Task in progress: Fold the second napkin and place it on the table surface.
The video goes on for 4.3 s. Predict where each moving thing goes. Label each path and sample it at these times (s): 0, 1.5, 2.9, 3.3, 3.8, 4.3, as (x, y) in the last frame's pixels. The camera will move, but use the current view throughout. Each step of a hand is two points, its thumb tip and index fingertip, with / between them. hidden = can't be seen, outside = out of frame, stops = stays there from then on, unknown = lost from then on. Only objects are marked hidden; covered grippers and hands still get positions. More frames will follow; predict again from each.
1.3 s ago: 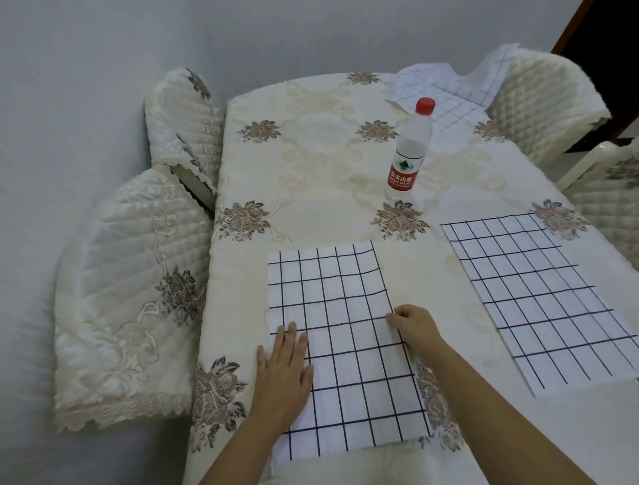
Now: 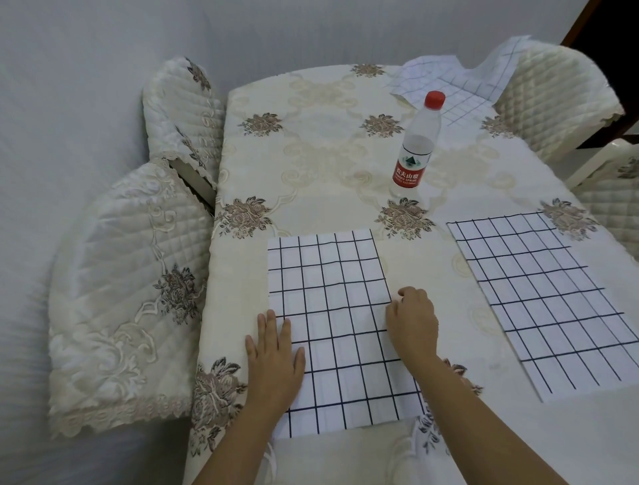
left hand: (298, 350)/(286, 334) (285, 334)/(277, 316) (284, 292)/(274, 273) (271, 340)/(264, 309) (334, 410)/(335, 374) (406, 382)/(417, 366)
right hand: (401, 301)/(400, 296) (391, 323)/(393, 312) (367, 280)/(367, 265) (415, 332)/(416, 297) (403, 398)/(400, 363) (526, 424)/(514, 410)

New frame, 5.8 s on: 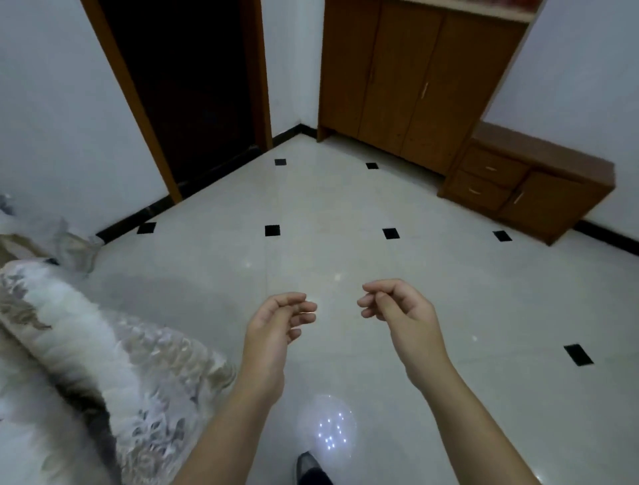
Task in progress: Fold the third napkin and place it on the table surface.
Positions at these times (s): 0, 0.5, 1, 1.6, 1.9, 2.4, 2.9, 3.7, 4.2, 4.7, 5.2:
left hand: (289, 312)/(305, 299) (246, 176)/(253, 164) (174, 122)/(177, 111) (39, 90)/(38, 78) (9, 94)/(9, 84) outside outside outside outside outside outside
right hand: (377, 294)/(363, 290) (288, 151)/(278, 146) (204, 92)/(196, 86) (59, 61)/(50, 56) (32, 71)/(23, 66) outside outside outside outside outside outside

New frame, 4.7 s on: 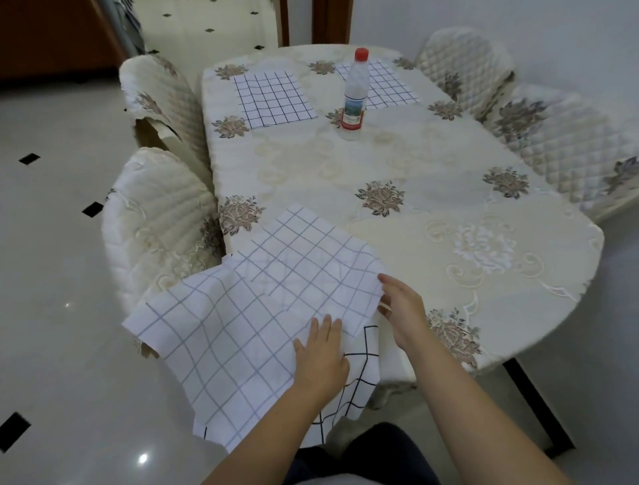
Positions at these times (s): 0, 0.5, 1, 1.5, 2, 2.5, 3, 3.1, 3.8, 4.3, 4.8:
white grid-patterned napkin: (262, 310) (338, 267) (455, 239) (483, 238) (462, 245) (461, 260) (447, 257) stops
left hand: (341, 353)/(336, 313) (385, 303)/(394, 268) (494, 275)/(498, 247) (536, 281)/(529, 256) (435, 246)/(450, 248) (426, 278)/(429, 279) (422, 270)/(404, 259) (423, 276)/(399, 260) (438, 283)/(410, 265) (470, 296)/(452, 274) (440, 309)/(417, 290)
right hand: (383, 287)/(375, 277) (464, 244)/(458, 232) (586, 236)/(580, 220) (575, 206)/(572, 192) (486, 255)/(493, 256) (494, 235)/(492, 240) (496, 259)/(482, 248) (495, 256)/(481, 243) (513, 254)/(502, 235) (481, 288)/(465, 270) (507, 267)/(487, 251)

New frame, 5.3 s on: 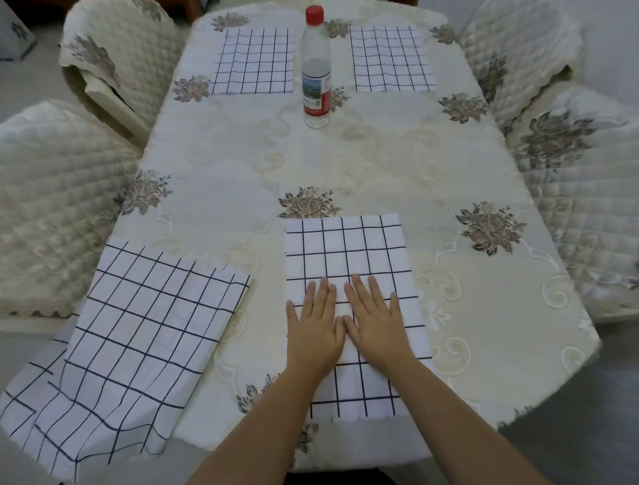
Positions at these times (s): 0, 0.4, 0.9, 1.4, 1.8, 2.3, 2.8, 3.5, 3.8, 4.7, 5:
white grid-patterned napkin: (351, 308) (351, 308) (351, 308) (351, 308) (351, 308) (351, 308) (355, 309) (350, 306) (357, 305) (458, 287) (505, 249)
left hand: (337, 319)/(329, 296) (299, 281)/(287, 264) (329, 252)/(322, 233) (304, 240)/(287, 217) (346, 321)/(346, 294) (331, 322)/(338, 313) (376, 311)/(382, 304) (394, 269)/(395, 273) (428, 271)/(404, 270) (480, 247)/(485, 241) (453, 212)/(473, 194)
right hand: (347, 307)/(350, 289) (401, 273)/(404, 256) (363, 250)/(363, 230) (415, 257)/(417, 243) (376, 315)/(379, 287) (438, 312)/(436, 299) (412, 317)/(427, 318) (397, 292)/(379, 273) (456, 275)/(450, 265) (486, 264)/(473, 267) (542, 205)/(549, 182)

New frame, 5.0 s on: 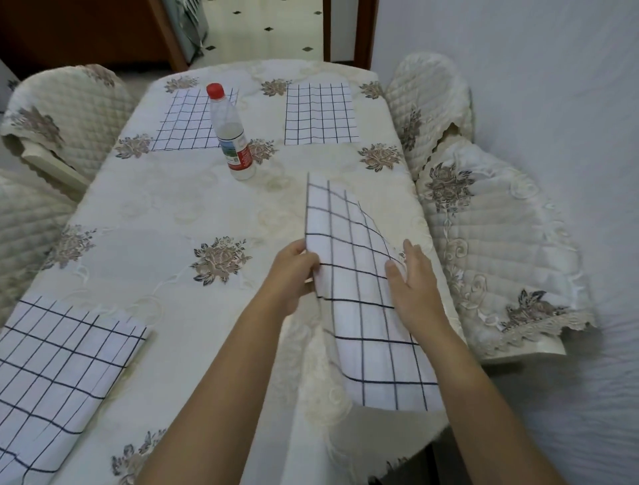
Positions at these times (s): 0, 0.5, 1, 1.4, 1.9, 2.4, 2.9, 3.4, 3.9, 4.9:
white grid-patterned napkin: (364, 300) (338, 309) (336, 308) (334, 305) (331, 287) (331, 280) stops
left hand: (314, 266)/(330, 250) (280, 304)/(283, 291) (278, 295)/(270, 280) (272, 311)/(267, 295) (271, 294)/(268, 283) (282, 302)/(287, 285) (282, 304)/(272, 281) (282, 292)/(279, 269) (282, 291)/(281, 273) (285, 293)/(291, 284)
right hand: (388, 259)/(404, 236) (362, 308)/(372, 287) (361, 314)/(372, 289) (356, 313)/(368, 288) (353, 295)/(363, 272) (335, 299)/(340, 289) (369, 301)/(379, 291) (369, 309)/(384, 297) (365, 313)/(380, 304) (371, 286)/(381, 271)

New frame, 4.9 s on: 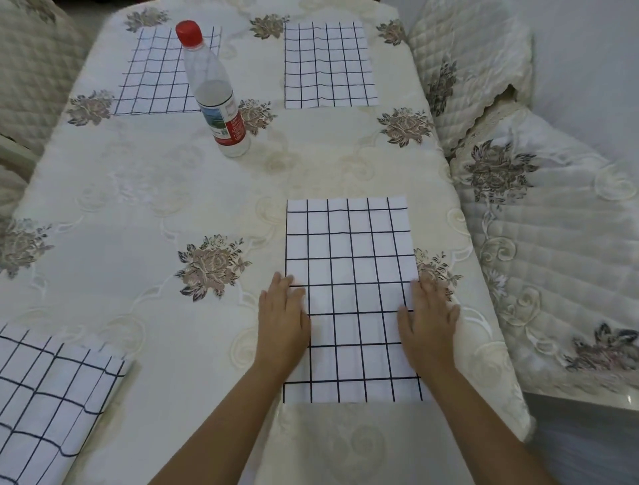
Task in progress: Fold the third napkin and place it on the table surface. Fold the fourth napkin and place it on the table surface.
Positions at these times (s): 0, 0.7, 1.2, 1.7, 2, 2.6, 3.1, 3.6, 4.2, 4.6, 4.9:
white grid-patterned napkin: (48, 402) (48, 402) (48, 402) (48, 402) (48, 402) (48, 402) (48, 402) (48, 402) (72, 404) (188, 341) (219, 350)
left hand: (295, 311)/(302, 297) (292, 239)/(288, 223) (308, 221)/(292, 197) (335, 282)/(329, 258) (317, 286)/(310, 260) (329, 349)/(328, 319) (251, 364)/(262, 342) (47, 426)/(63, 399) (53, 440)/(53, 407) (113, 411)/(119, 380) (116, 400)/(118, 373)
right hand: (403, 306)/(411, 280) (385, 238)/(393, 226) (362, 220)/(370, 198) (348, 267)/(357, 251) (379, 276)/(387, 254) (350, 342)/(350, 313) (383, 335)/(386, 313) (133, 391)/(142, 362) (118, 349)/(121, 358) (263, 348)/(259, 360) (312, 405)/(300, 447)

